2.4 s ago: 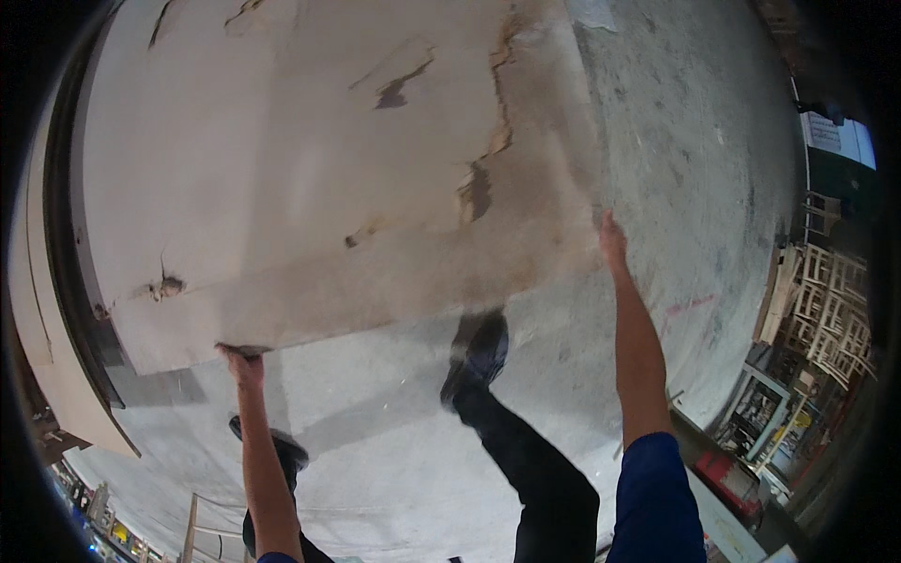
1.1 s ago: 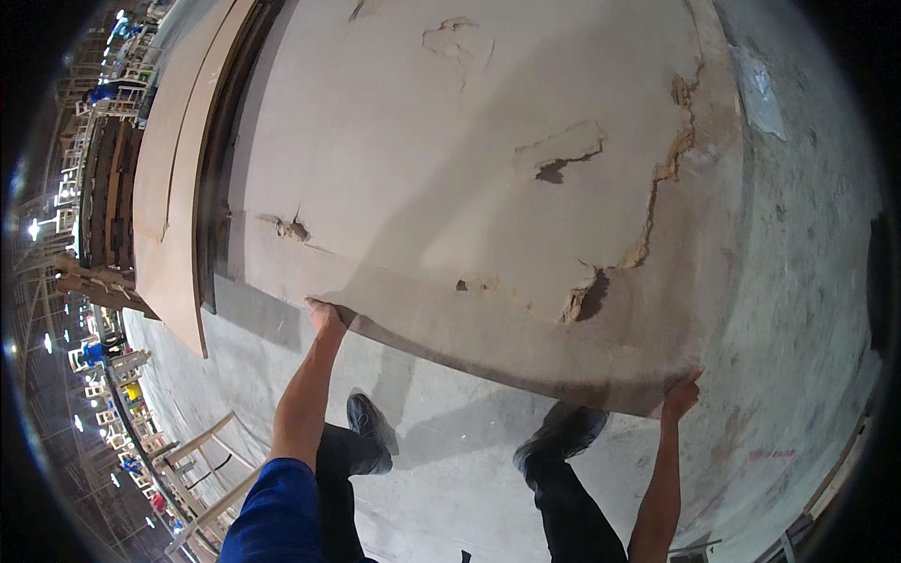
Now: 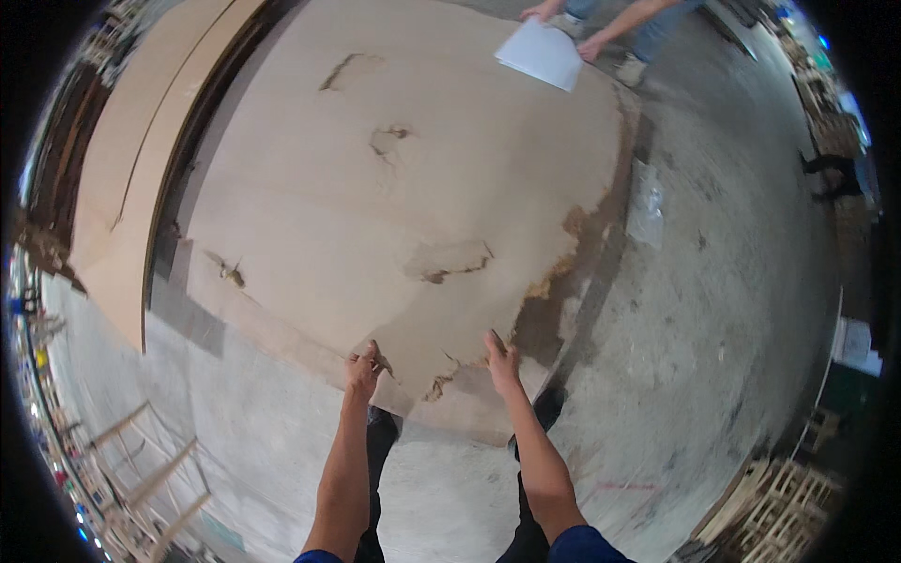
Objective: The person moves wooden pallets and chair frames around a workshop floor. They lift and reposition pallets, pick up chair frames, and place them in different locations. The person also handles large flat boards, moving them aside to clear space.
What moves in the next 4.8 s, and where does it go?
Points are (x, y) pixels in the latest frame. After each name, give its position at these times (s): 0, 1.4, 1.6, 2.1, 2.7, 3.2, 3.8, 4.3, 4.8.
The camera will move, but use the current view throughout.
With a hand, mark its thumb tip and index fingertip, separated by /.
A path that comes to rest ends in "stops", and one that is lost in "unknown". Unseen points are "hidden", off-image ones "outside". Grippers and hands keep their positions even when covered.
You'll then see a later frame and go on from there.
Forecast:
pallet topped with torn cardboard: (415, 211) (372, 180) stops
left hand: (371, 347)/(373, 350) (435, 550)/(421, 541) (442, 537)/(423, 530) outside outside/(596, 66) outside unknown
right hand: (487, 338)/(487, 340) (686, 450)/(682, 449) (697, 421)/(693, 413) (778, 218)/(768, 216) outside unknown

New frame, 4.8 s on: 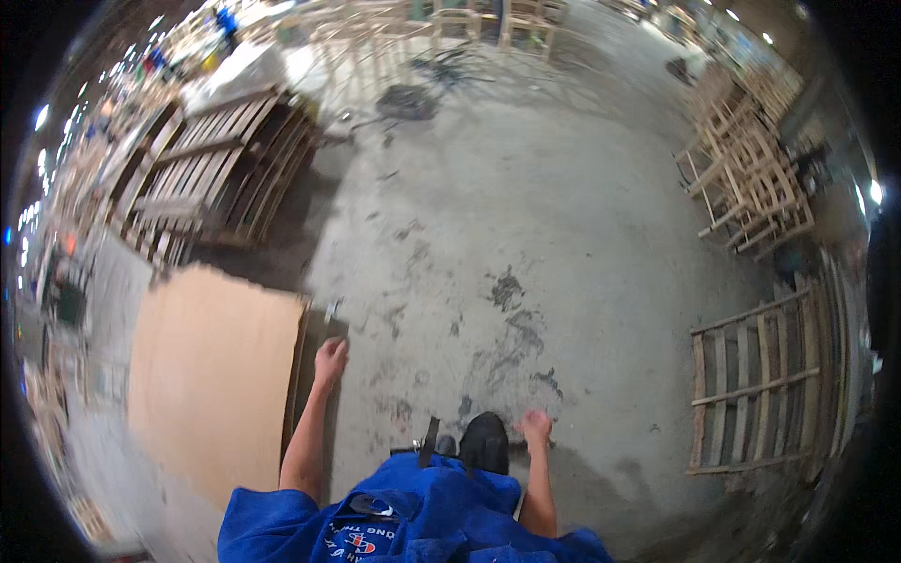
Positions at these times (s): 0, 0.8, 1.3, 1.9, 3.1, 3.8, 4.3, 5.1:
wooden ladder-back chair frame: (528, 25) (528, 25) (528, 25) (528, 25) (534, 30) (545, 30) (555, 21) (559, 5)
left hand: (350, 352)/(348, 349) (513, 195)/(510, 201) (557, 57)/(556, 59) (565, 51)/(563, 53) (564, 27)/(565, 30) (562, 26)/(562, 29) (576, 20)/(575, 23) outside/(575, 1)
right hand: (526, 426)/(530, 423) (632, 179)/(634, 176) (619, 124)/(621, 125) (619, 61)/(619, 63) (573, 8)/(574, 9) (572, 8)/(573, 9) (582, 1)/(584, 2) outside

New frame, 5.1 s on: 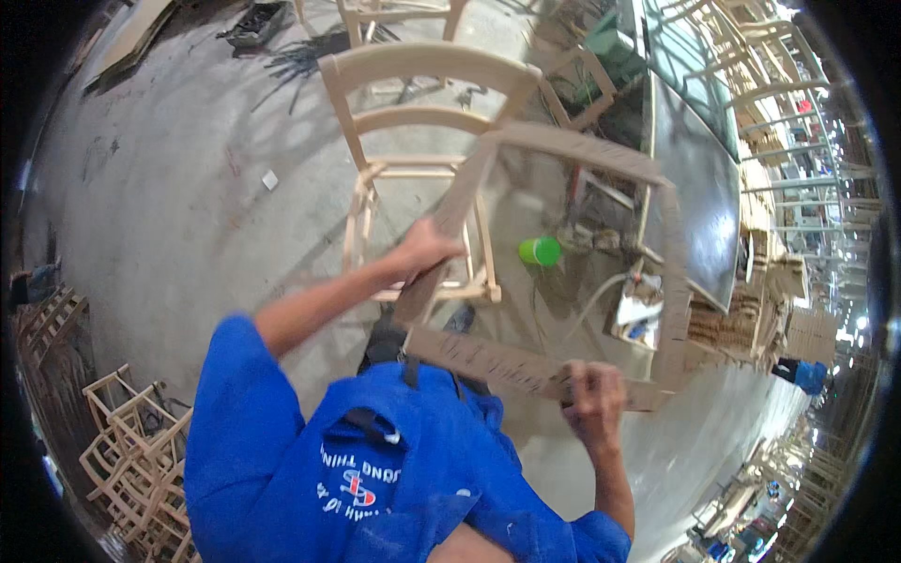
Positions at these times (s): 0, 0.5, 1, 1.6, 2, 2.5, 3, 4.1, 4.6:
wooden ladder-back chair frame: (422, 176) (422, 176) (422, 176) (422, 176) (422, 176) (422, 176) (422, 176) (489, 185) (490, 217)
wooden seat template with handwriting: (549, 267) (429, 242) (437, 223) (430, 237) (433, 248) (425, 256) (427, 251) (671, 346) (652, 365)
left hand: (468, 259)/(461, 253) (361, 253)/(347, 242) (369, 240)/(359, 226) (365, 250)/(355, 230) (370, 252)/(355, 234) (368, 248)/(352, 237) (365, 248)/(351, 235) (497, 304)/(499, 294) (475, 353)/(473, 345)
right hand: (578, 392)/(579, 375) (453, 316)/(450, 293) (502, 228)/(519, 223) (495, 233)/(509, 227) (489, 238)/(505, 231) (489, 231)/(506, 226) (489, 236)/(496, 229) (656, 383)/(649, 385) (624, 380)/(619, 372)

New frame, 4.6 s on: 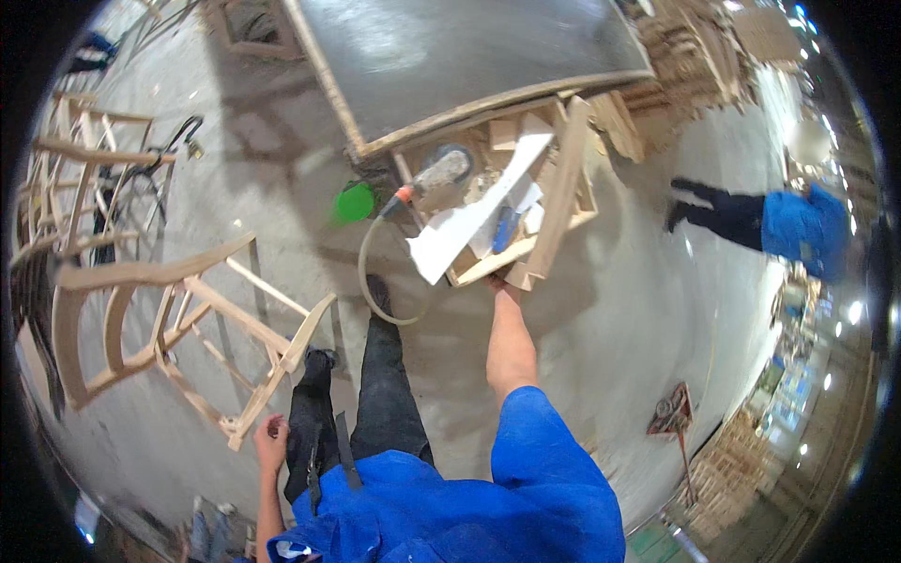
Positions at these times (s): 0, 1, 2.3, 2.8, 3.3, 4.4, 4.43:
wooden ladder-back chair frame: (190, 331) (162, 297) hidden hidden hidden hidden hidden
left hand: (284, 427)/(281, 419) (178, 359)/(186, 357) unknown
right hand: (525, 246)/(509, 243) (216, 290)/(226, 291) unknown

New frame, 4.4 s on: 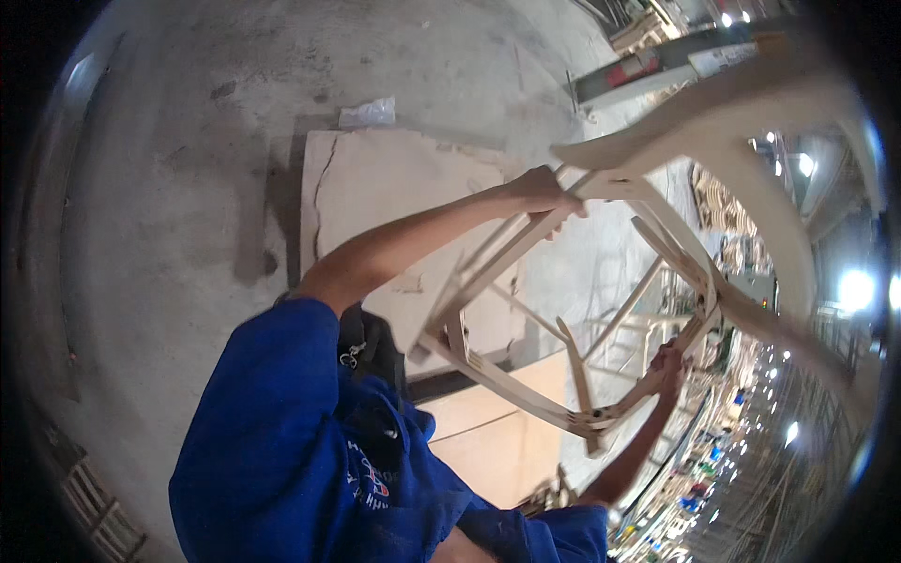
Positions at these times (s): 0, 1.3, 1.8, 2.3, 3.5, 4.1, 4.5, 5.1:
wooden ladder-back chair frame: (626, 267) (338, 196) (406, 183) (478, 242) (565, 315) (398, 481) hidden hidden
left hand: (583, 215)/(566, 217) (351, 355)/(350, 345) (217, 235)/(304, 177) (580, 347)/(533, 318) (553, 351)/(462, 377) (321, 539)/(290, 523) outside (213, 523)/(223, 515)
right hand: (676, 347)/(672, 345) (373, 141)/(373, 124) (479, 182)/(481, 191) (436, 126)/(432, 115) (523, 298)/(510, 294) (363, 147)/(348, 135) (165, 262)/(156, 256) unknown

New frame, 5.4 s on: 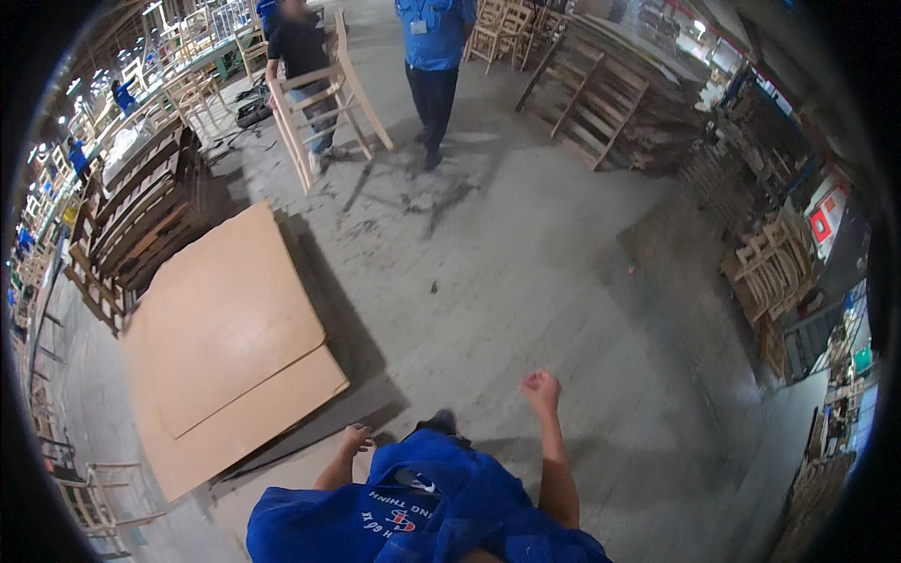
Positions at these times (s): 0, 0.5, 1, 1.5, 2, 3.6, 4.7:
left hand: (373, 429)/(371, 429) (512, 250)/(507, 250) (485, 264)/(481, 273) (471, 118)/(468, 122) (415, 89)/(414, 95) (336, 36)/(335, 37) (324, 15)/(323, 17)
right hand: (524, 386)/(531, 382) (594, 314)/(599, 314) (577, 170)/(577, 168) (517, 119)/(516, 118) (422, 78)/(421, 78) (371, 35)/(372, 37) (323, 12)/(325, 12)

